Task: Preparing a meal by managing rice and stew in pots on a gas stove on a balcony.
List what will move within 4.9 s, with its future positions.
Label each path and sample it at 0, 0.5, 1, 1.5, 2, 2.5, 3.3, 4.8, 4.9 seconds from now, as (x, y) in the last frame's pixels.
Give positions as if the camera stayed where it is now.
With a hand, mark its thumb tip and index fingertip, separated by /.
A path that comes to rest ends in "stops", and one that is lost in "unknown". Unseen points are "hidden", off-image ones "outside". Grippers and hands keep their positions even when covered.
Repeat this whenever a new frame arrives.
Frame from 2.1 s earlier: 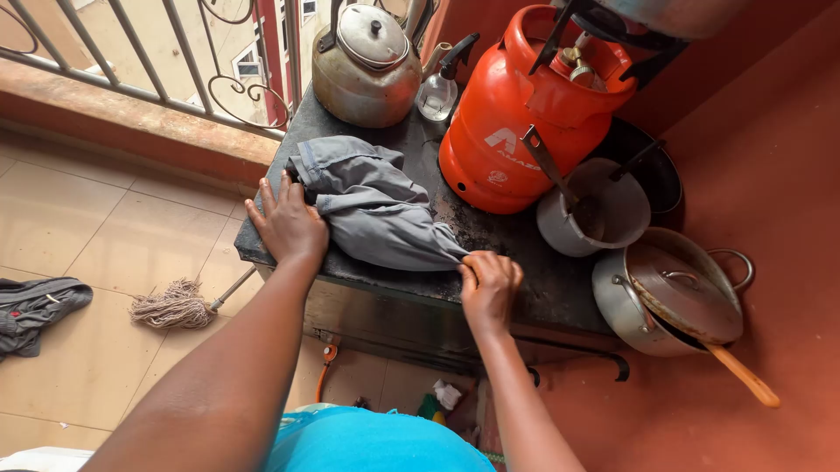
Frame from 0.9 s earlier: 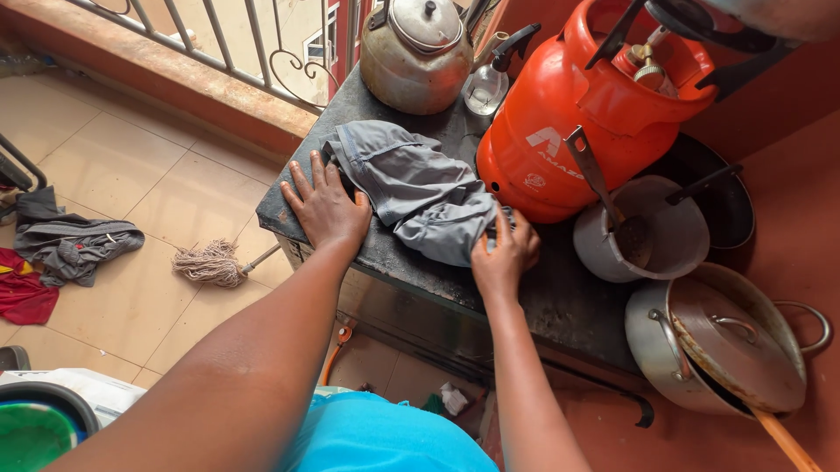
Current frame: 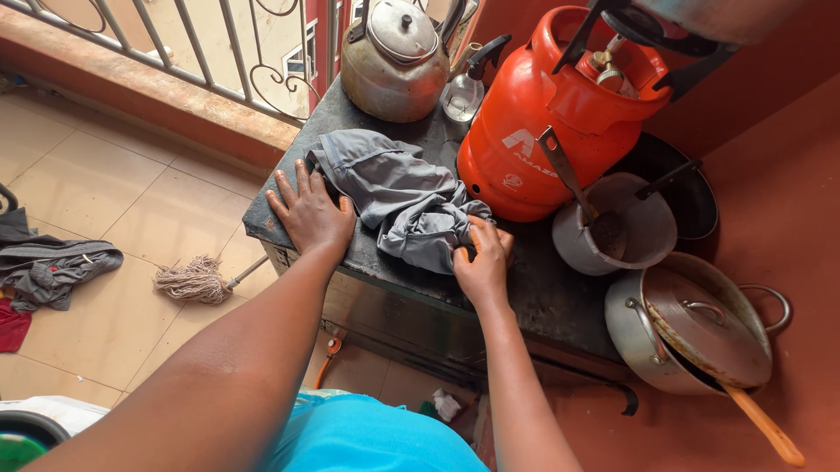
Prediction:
grey cloth: (398, 198) (406, 199) (410, 200) (413, 202) (415, 200) (407, 198) (406, 200) (391, 193) (390, 190)
right hand: (460, 249)/(465, 222) (506, 250)/(501, 221) (497, 255)/(506, 239) (502, 258)/(520, 240) (522, 256)/(522, 240) (497, 248)/(493, 226) (490, 259)/(495, 238) (443, 241)/(447, 211) (447, 230)/(448, 195)

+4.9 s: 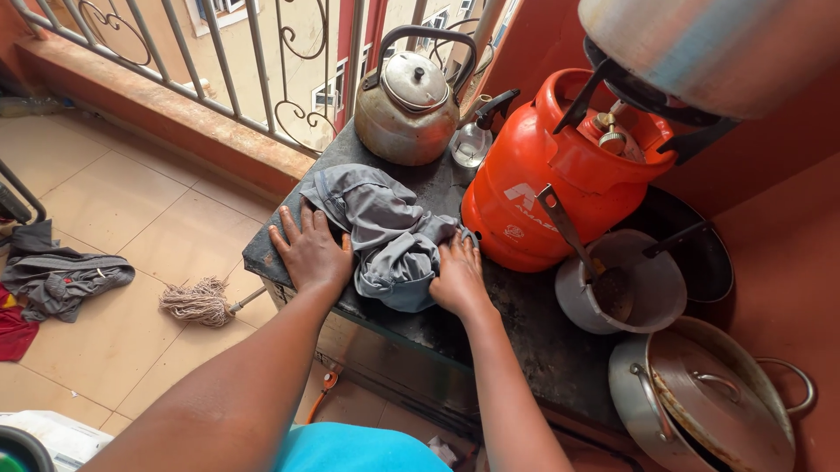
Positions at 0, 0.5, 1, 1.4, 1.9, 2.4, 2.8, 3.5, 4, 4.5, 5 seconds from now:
grey cloth: (386, 233) (384, 237) (371, 223) (359, 201) (350, 214) (347, 222) (351, 209) (405, 206) (386, 215) (384, 201) (356, 221)
left hand: (346, 236)/(315, 213) (346, 231)/(315, 208) (329, 219)/(315, 200) (274, 152)/(283, 151) (283, 144)/(287, 145) (342, 187)/(328, 151) (351, 183)/(335, 157) (314, 136)/(313, 143) (314, 110)/(317, 119) (315, 113)/(318, 122) (337, 156)/(340, 155)
right hand: (441, 277)/(444, 241) (450, 296)/(442, 252) (406, 261)/(414, 226) (406, 206)/(416, 172) (415, 215)/(418, 184) (353, 198)/(393, 183) (363, 150)/(373, 161) (368, 193)/(423, 183) (359, 207)/(399, 189) (349, 183)/(387, 168) (416, 140)/(438, 125)

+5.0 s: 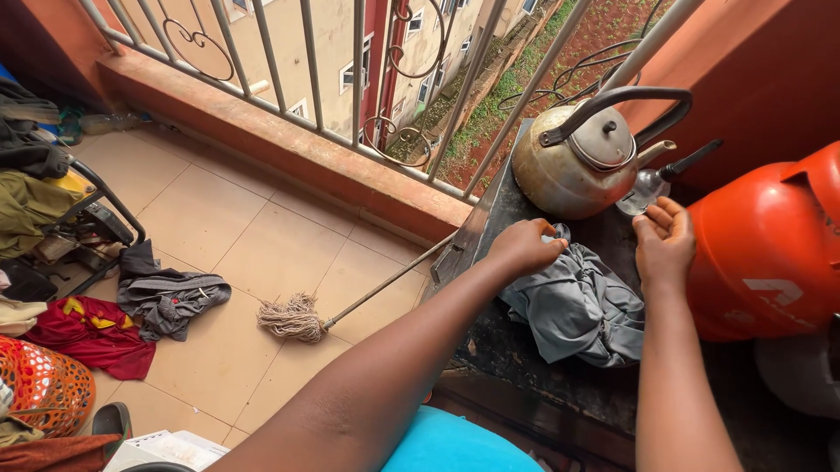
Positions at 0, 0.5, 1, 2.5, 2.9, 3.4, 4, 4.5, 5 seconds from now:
grey cloth: (575, 304) (546, 295) stops
clear spray bottle with black trigger: (646, 189) (627, 180) (622, 186) (732, 373) (789, 435) outside (799, 455) (778, 429) (765, 421)
left hand: (565, 243)/(549, 234) (539, 198)/(530, 196) (537, 193)/(530, 194) (815, 459)/(786, 378) outside outside outside outside outside
right hand: (639, 216)/(660, 198) (636, 164)/(672, 123) (640, 167)/(669, 143) outside outside outside outside outside outside

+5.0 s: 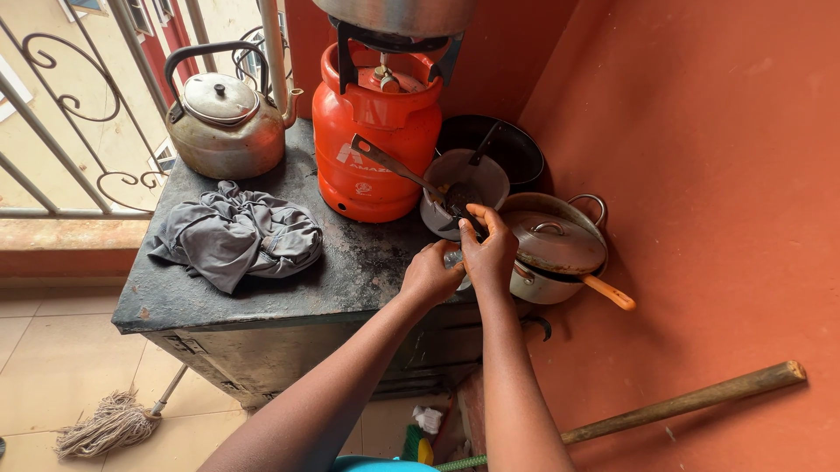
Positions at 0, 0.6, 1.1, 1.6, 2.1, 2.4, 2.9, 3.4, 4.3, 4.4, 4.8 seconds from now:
metal kettle with black handle: (226, 128) (226, 128) (226, 128) (226, 128) (226, 128) (226, 128) (226, 128) (226, 128) (216, 120) (213, 118) (188, 111)
left hand: (464, 264)/(454, 246) (451, 236)/(444, 228) (321, 170)/(314, 161) (132, 155)/(143, 149) (73, 115)/(72, 114) (69, 104)/(58, 100) (93, 102)/(79, 94) (102, 64)/(79, 50) (170, 48)/(158, 42) (166, 45)/(151, 39) (115, 7)/(103, 3)
right hand: (463, 220)/(469, 206) (468, 207)/(477, 188) (430, 185)/(492, 166) (249, 167)/(309, 143) (144, 137)/(180, 114) (119, 119)/(144, 95) (134, 123)/(145, 92) (157, 50)/(183, 34) (177, 16)/(182, 15) (169, 13)/(178, 8) outside

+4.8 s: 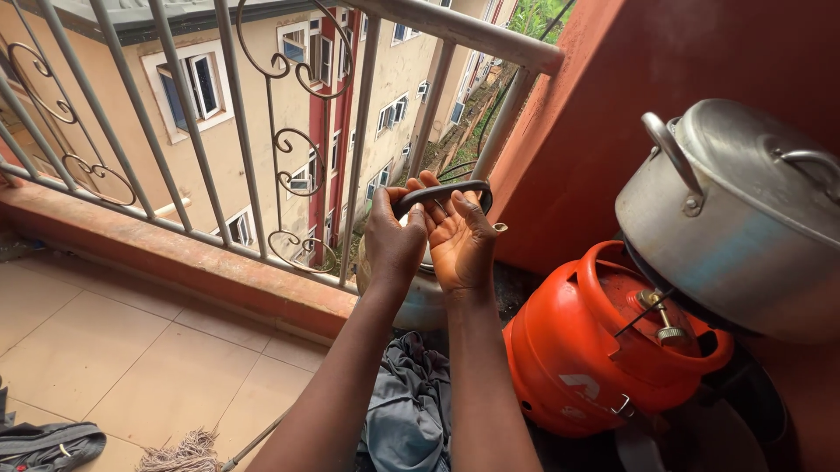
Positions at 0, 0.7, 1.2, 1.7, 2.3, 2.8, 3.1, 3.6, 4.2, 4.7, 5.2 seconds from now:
metal kettle with black handle: (417, 281) (401, 351) outside outside outside outside outside outside outside outside outside
left hand: (417, 205)/(404, 196) (390, 248)/(385, 257) (448, 374)/(449, 385) outside outside outside outside outside outside outside outside
right hand: (458, 196)/(449, 170) (463, 278)/(441, 252) (554, 464)/(525, 420) outside outside outside outside outside outside outside outside

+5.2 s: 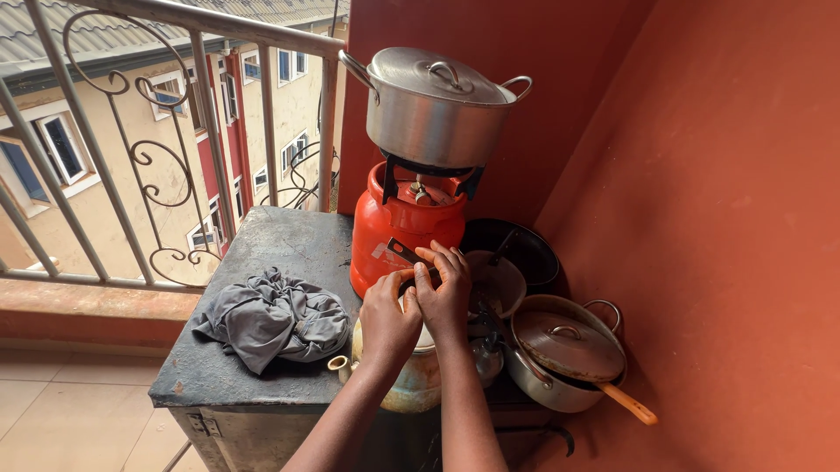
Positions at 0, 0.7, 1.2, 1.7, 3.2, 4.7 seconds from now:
grey cloth: (269, 319) (269, 319) (269, 319) (269, 319) (339, 300) (354, 286)
metal kettle with black handle: (411, 357) (429, 343) stops
left hand: (412, 289)/(411, 274) (345, 277)/(336, 258) (258, 260)/(255, 247) (241, 270)/(235, 260) (278, 254)/(273, 237) (285, 217)/(289, 202)
right hand: (420, 264)/(418, 252) (368, 250)/(368, 227) (271, 235)/(270, 216) (246, 245)/(248, 228) (279, 252)/(311, 240) (291, 219)/(316, 224)

